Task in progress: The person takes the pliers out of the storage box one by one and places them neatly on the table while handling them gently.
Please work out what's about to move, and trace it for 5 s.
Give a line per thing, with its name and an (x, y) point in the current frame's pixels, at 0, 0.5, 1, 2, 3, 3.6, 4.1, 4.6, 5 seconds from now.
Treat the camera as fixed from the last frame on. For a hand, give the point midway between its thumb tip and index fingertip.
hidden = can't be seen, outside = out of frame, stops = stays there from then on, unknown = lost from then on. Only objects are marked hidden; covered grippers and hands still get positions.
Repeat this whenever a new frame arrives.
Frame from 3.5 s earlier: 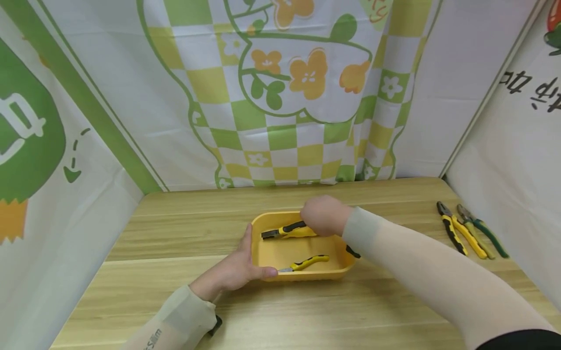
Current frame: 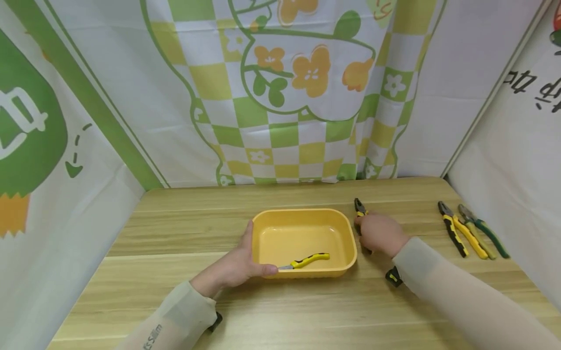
yellow and black combination pliers: (363, 215) (374, 216) (409, 215) (422, 215) (425, 217) stops
right hand: (349, 230) (365, 232) (398, 227) (410, 223) (415, 224) (386, 202) (315, 204) (295, 227) (292, 245)

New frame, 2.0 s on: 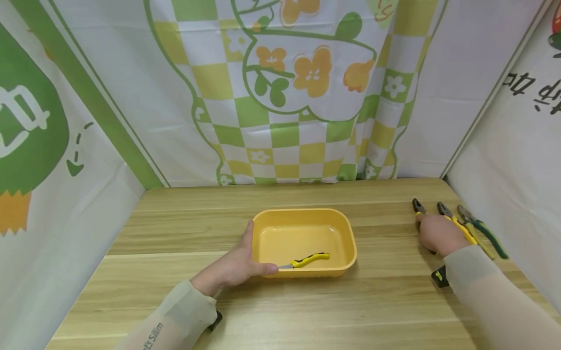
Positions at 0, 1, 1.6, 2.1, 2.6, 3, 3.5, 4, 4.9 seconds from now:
right hand: (410, 223) (415, 224) (385, 202) (316, 203) (296, 226) (292, 245) (296, 246) (311, 252) (312, 257)

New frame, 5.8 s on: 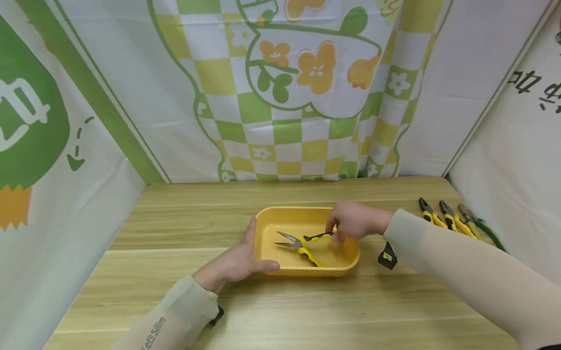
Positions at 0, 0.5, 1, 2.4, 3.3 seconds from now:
yellow and black needle-nose pliers: (307, 246) (323, 218) (375, 199) (386, 222) (416, 222)
right hand: (322, 236) (342, 217) (389, 208) (367, 233) (398, 232)

